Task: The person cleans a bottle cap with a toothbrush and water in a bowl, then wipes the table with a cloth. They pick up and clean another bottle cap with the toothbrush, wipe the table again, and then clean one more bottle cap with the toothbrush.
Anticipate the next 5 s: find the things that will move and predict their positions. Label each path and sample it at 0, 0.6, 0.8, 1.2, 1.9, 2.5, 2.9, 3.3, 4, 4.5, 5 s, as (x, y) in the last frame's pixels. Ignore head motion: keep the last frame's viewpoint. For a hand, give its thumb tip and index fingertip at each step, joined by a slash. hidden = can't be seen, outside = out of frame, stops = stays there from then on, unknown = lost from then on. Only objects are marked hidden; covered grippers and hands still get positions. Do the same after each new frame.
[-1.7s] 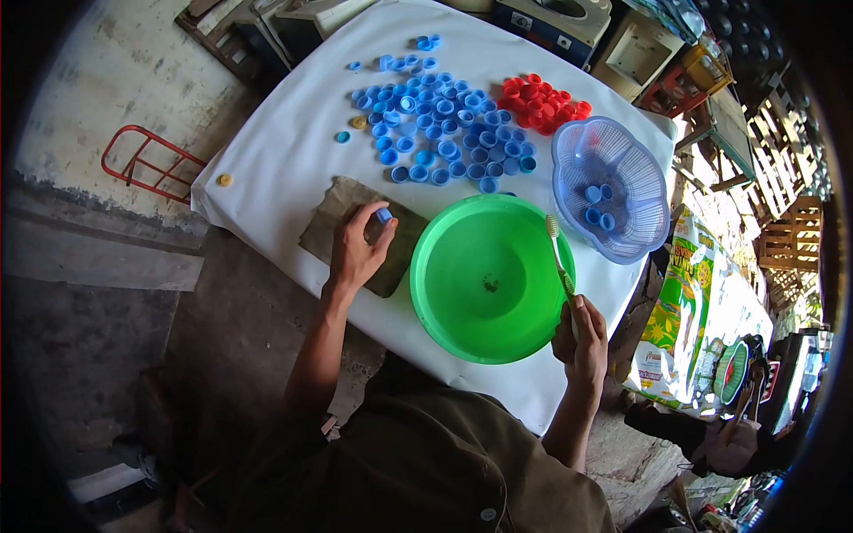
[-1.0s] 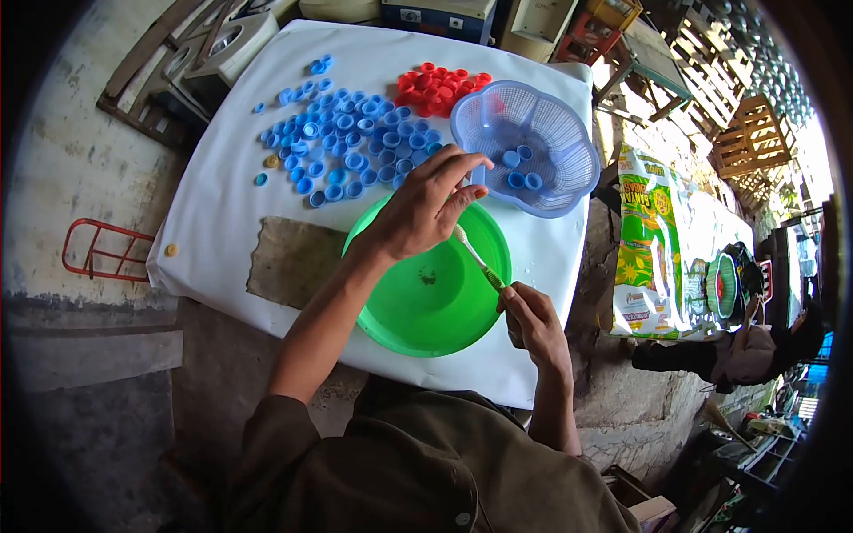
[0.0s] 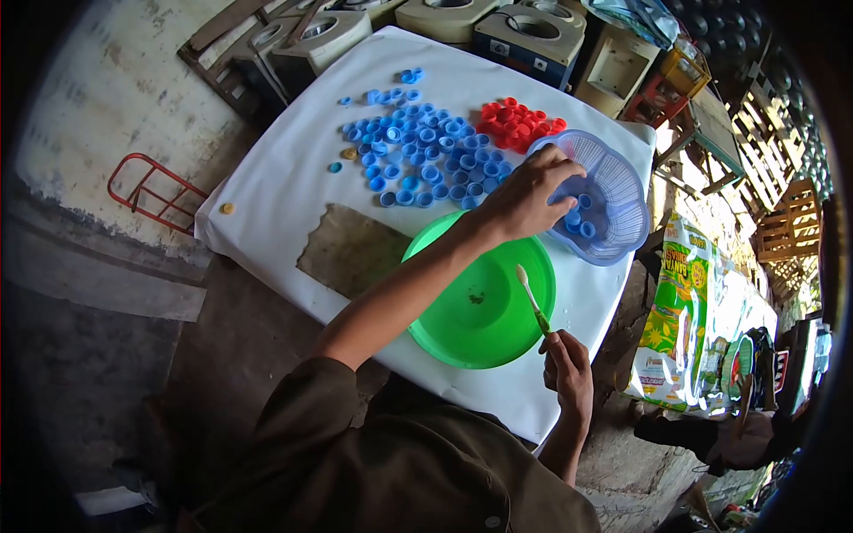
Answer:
green and white toothbrush: (536, 308) (531, 294) (527, 292) (540, 290) (515, 289) (513, 280) (512, 280) (503, 288) (530, 266) (521, 268) (507, 281)
light blue bottle cap: (405, 197) (405, 197) (405, 197) (400, 183) (472, 276) (478, 259) (478, 266) (468, 263) (461, 256) (471, 260) (473, 271)
left hand: (571, 200)/(577, 176) (330, 201)/(317, 176) (378, 205)/(370, 183) (410, 192)/(406, 168) (476, 289)/(480, 261) (480, 273)/(458, 229) (477, 282)/(459, 241) (470, 280)/(453, 243) (462, 271)/(461, 239) (459, 264)/(465, 257) (462, 273)/(465, 263)
right hand: (554, 331)/(545, 355) (550, 317)/(541, 344) (548, 314)/(538, 340) (543, 323)/(540, 336) (538, 313)/(535, 303) (537, 311)/(537, 294) (541, 310)/(539, 294) (535, 314)/(533, 298) (543, 310)/(543, 297) (540, 308)/(541, 297) (535, 316)/(534, 307)

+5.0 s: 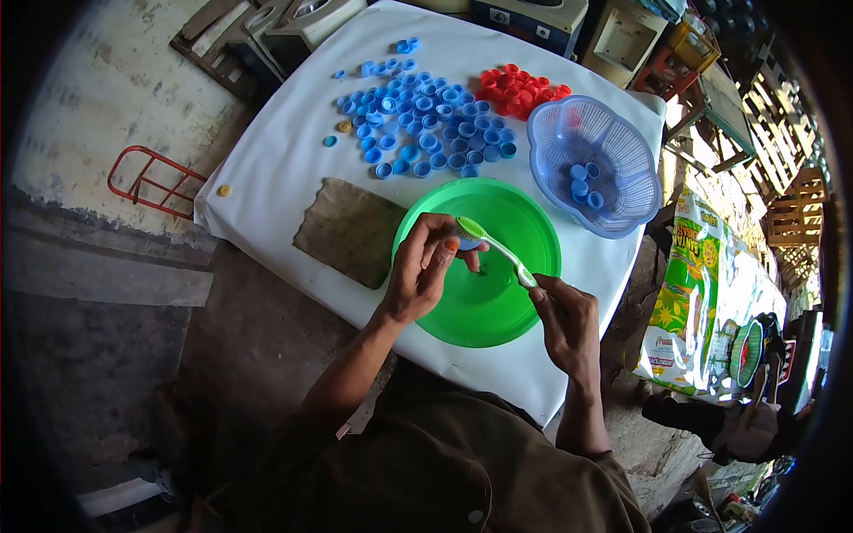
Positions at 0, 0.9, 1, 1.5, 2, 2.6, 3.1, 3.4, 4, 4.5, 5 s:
green and white toothbrush: (507, 253) (530, 242) (524, 246) (529, 241) (529, 236) (526, 240) (524, 246) (536, 239) (521, 257) (532, 254) (550, 251)
light blue bottle cap: (468, 241) (470, 240) (466, 239) (462, 241) (466, 248) (461, 247) (461, 242) (458, 242) (460, 258) (457, 262) (465, 226)
left hand: (454, 244)/(459, 233) (462, 253)/(462, 229) (462, 252)/(460, 225) (458, 256)/(457, 223) (457, 267)/(455, 228) (455, 264)/(444, 228) (451, 256)/(449, 219) (452, 255)/(454, 226) (458, 269)/(462, 243) (456, 271)/(459, 248) (469, 239)/(467, 210)
right hand: (536, 291)/(536, 281) (552, 283)/(552, 275) (551, 290)/(550, 282) (549, 288)/(548, 282) (547, 285)/(546, 278) (550, 288)/(551, 281) (545, 293)/(543, 287) (557, 284)/(553, 281) (546, 294)/(543, 291) (556, 293)/(552, 290) (570, 293)/(569, 292)

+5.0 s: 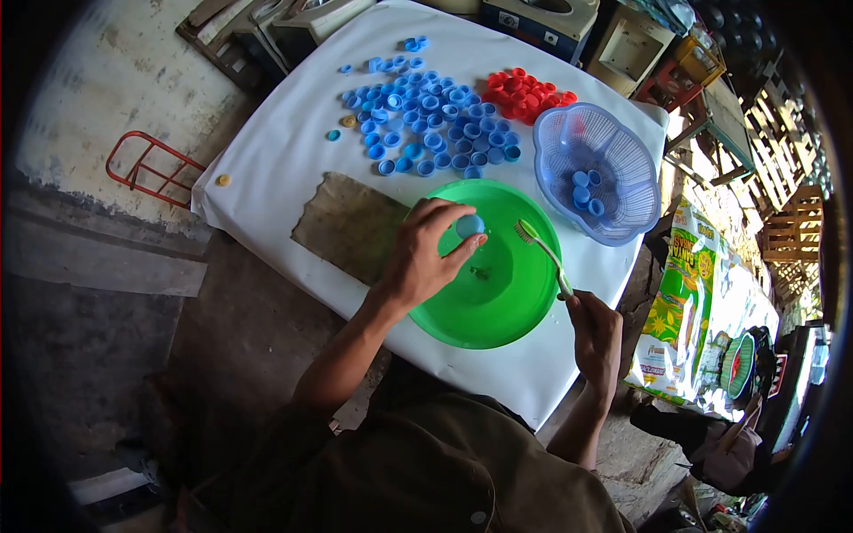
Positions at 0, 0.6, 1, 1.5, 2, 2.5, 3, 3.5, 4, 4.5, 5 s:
green and white toothbrush: (552, 256) (531, 289) (520, 288) (523, 301) (522, 276) (541, 271) (538, 276) (530, 275) (538, 279) (535, 282) (539, 288)
light blue bottle cap: (469, 227) (506, 273) (499, 256) (506, 287) (450, 230) (361, 253) (343, 234) (328, 217) (315, 219) (316, 224) (326, 230)
left hand: (473, 240)/(472, 211) (506, 292)/(519, 260) (501, 277)/(513, 243) (506, 306)/(518, 279) (453, 252)/(447, 215) (365, 261)/(359, 244) (344, 228)/(338, 215) (336, 215)/(329, 205) (322, 222)/(313, 211) (321, 226)/(315, 212) (330, 232)/(329, 217)
right hand: (570, 298)/(568, 297) (544, 306)/(547, 301) (537, 307)/(539, 300) (532, 308)/(534, 302) (548, 305)/(550, 299) (567, 305)/(569, 297) (563, 312)/(566, 305) (558, 309)/(559, 304) (565, 314)/(566, 308) (561, 318)/(562, 312) (564, 326)/(565, 320)

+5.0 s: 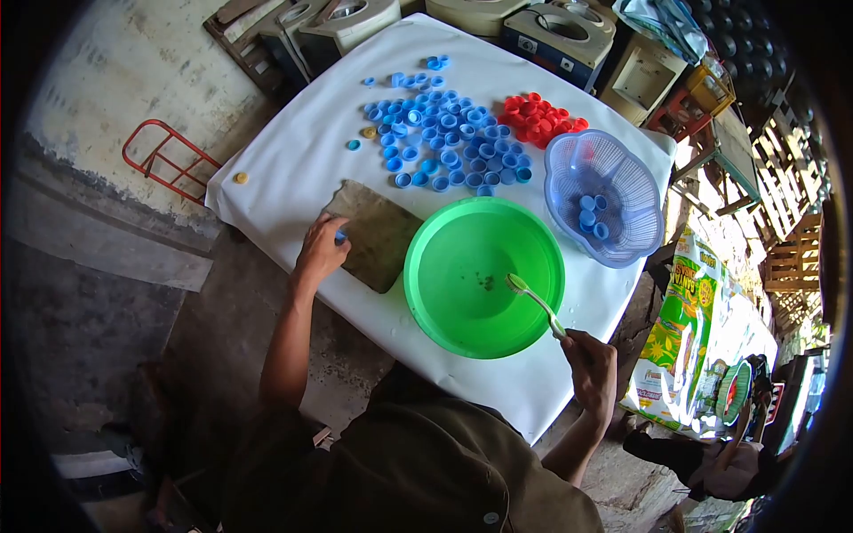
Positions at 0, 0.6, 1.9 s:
left hand: (343, 238)/(343, 224) (356, 227)/(346, 220) (350, 235)/(342, 212)

